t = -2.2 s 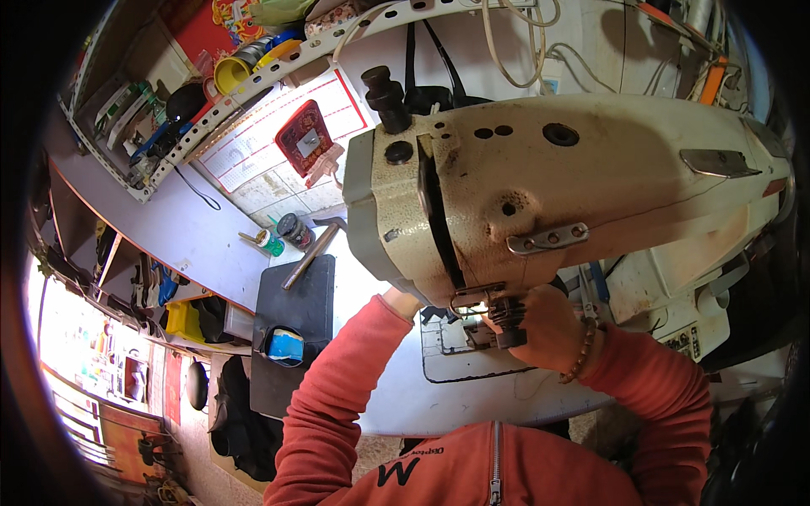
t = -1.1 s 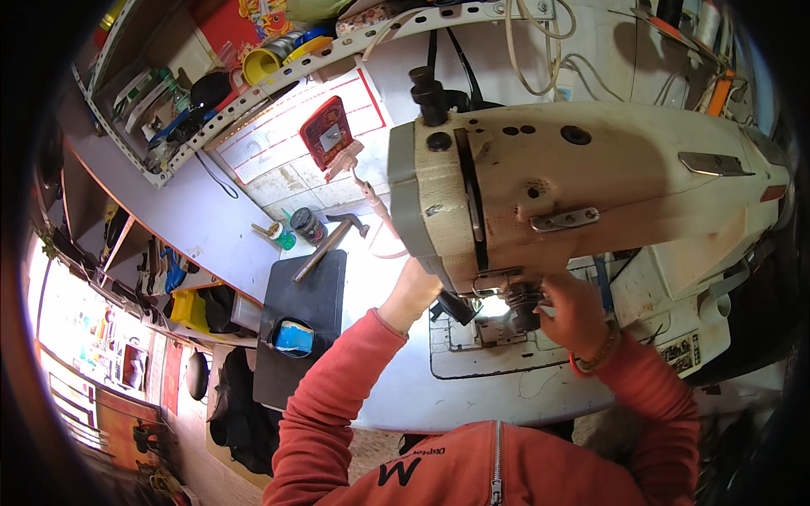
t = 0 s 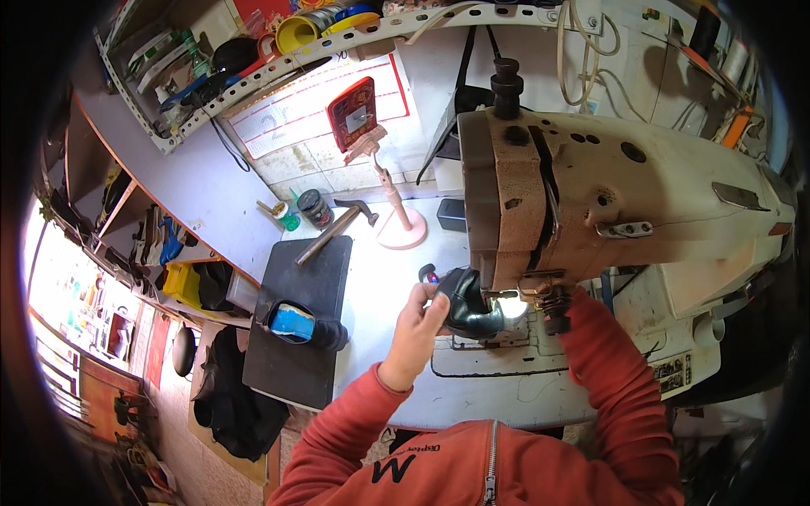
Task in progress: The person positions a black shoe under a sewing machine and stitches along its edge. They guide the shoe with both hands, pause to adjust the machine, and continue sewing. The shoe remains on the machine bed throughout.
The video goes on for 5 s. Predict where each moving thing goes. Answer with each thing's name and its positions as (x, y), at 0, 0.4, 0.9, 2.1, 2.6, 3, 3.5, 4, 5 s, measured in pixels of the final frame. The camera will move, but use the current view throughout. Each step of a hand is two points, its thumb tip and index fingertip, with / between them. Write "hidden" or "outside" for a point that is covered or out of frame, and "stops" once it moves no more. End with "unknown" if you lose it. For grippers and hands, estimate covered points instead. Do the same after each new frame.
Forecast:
black leather shoe: (470, 306) (471, 304) (467, 295) (464, 292) stops
left hand: (444, 292)/(449, 291) (456, 264)/(478, 267) (447, 290)/(446, 267) (447, 290)/(446, 267) unknown
right hand: (495, 245)/(493, 241) (487, 246)/(484, 242) (497, 239)/(493, 234) (520, 319)/(521, 305) (523, 324)/(520, 302) (517, 323)/(523, 303) (523, 327)/(522, 306) (521, 324)/(521, 304) (519, 330)/(512, 306)

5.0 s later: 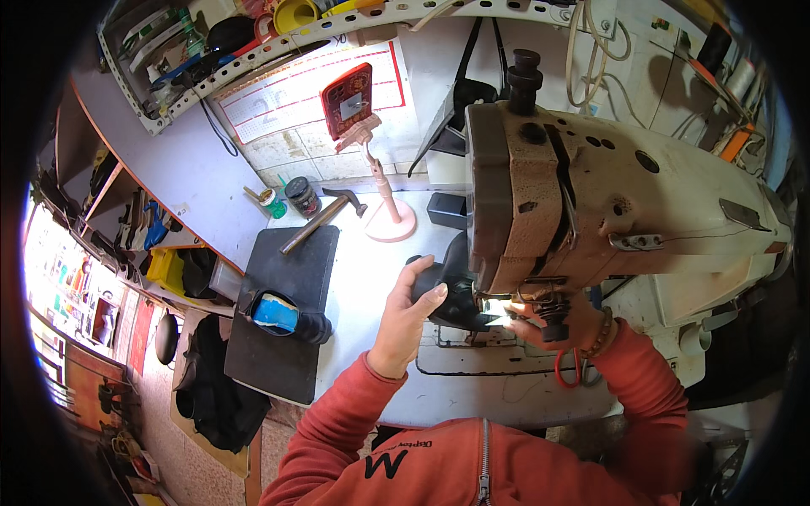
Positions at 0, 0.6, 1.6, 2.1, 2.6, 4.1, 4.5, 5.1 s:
small thread snips: (504, 314) (500, 323) (498, 324) (495, 323) (492, 325) (497, 393) (521, 395) (518, 399)
left hand: (442, 289)/(436, 261) (437, 297)/(420, 265) (467, 335)/(476, 314) (467, 332)/(478, 317) (466, 331)/(475, 318) (376, 273)/(362, 246) (340, 122)/(340, 101) (347, 142)/(342, 114)
right hand: (509, 331)/(502, 307) (511, 331)/(515, 317) (507, 335)/(512, 318) (510, 329)/(514, 323) (504, 333)/(509, 320) (497, 401)/(502, 385) (515, 399)/(524, 388) (514, 404)/(521, 392)

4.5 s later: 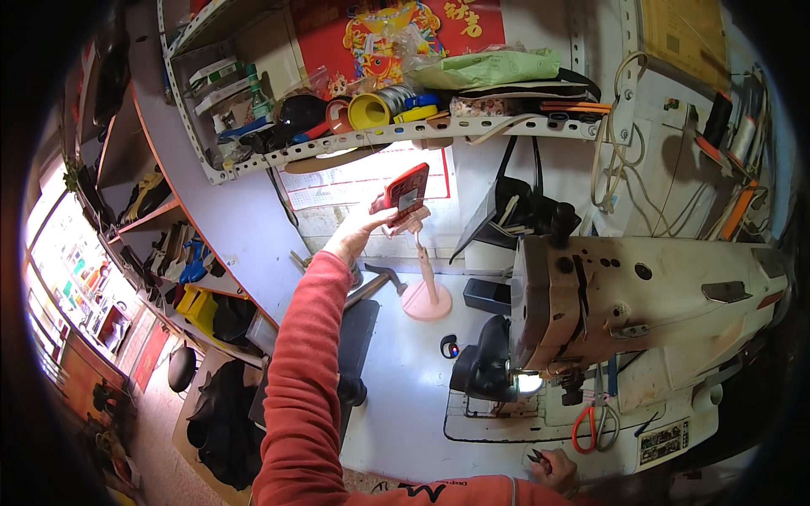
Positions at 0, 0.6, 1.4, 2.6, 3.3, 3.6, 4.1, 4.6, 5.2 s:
black leather shoe: (487, 362) (487, 362) (487, 362) (487, 362) (487, 365) (465, 357) (463, 367) (484, 336) (490, 335)
black ear-hook earphone: (449, 347) (449, 347) (442, 347) (426, 352) stops
black charging cable with plug: hidden (455, 373) (455, 373) hidden (455, 361) (450, 364) (459, 326) (452, 353) (460, 363)
left hand: (396, 211)/(394, 189) (401, 230)/(395, 201) (460, 356)/(448, 337) (504, 342)/(507, 337) (454, 323)/(449, 321) (441, 326)/(437, 326) (458, 322)/(459, 318) (491, 386)/(501, 371) (493, 360)/(486, 344)
right hand: (533, 464)/(542, 454) (532, 468)/(539, 457) (541, 463)/(549, 451) (546, 465)/(553, 446) (525, 338)/(519, 348) (484, 343)/(477, 344) (470, 373)/(461, 340) (508, 323)/(497, 311) (521, 329)/(507, 308)

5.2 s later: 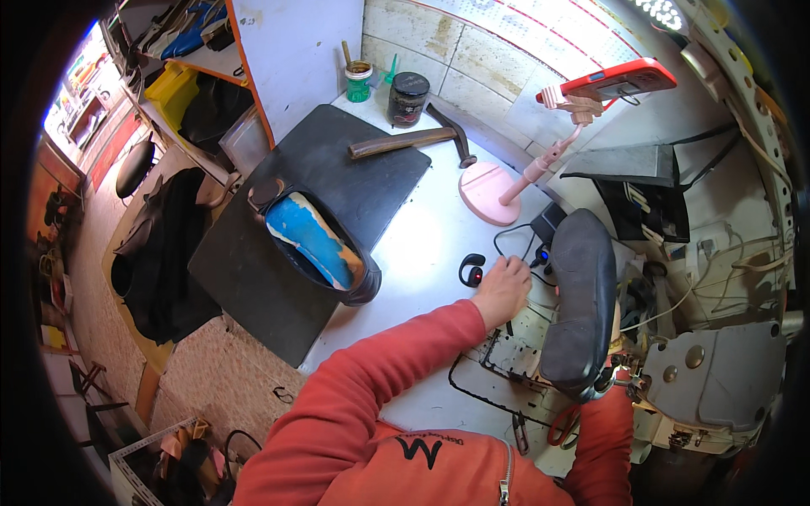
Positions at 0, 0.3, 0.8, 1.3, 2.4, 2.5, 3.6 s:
black leather shoe: (580, 304) (564, 310) (562, 303) (545, 305) (540, 312) stops
black ear-hook earphone: (472, 269) (472, 269) (472, 269) (512, 207) (493, 253) (493, 254) (487, 286)
black ear-hook earphone: (543, 258) (543, 258) (543, 258) hidden hidden hidden (445, 358)
black charging cable with plug: (509, 301) (505, 292) (499, 294) (490, 296) (492, 299) (491, 298) (495, 321)
left hand: (524, 303)/(525, 281) (515, 274)/(514, 272) (521, 251)/(516, 243) (488, 228)/(487, 231) (491, 256)/(494, 237) (490, 255)/(495, 239) (447, 347)/(452, 331)
right hand: (586, 301)/(581, 266) (574, 300)/(569, 267) (570, 302)/(566, 257) (551, 299)/(549, 264) (524, 408)/(524, 396) (521, 409)/(520, 398) (456, 348)/(457, 340)

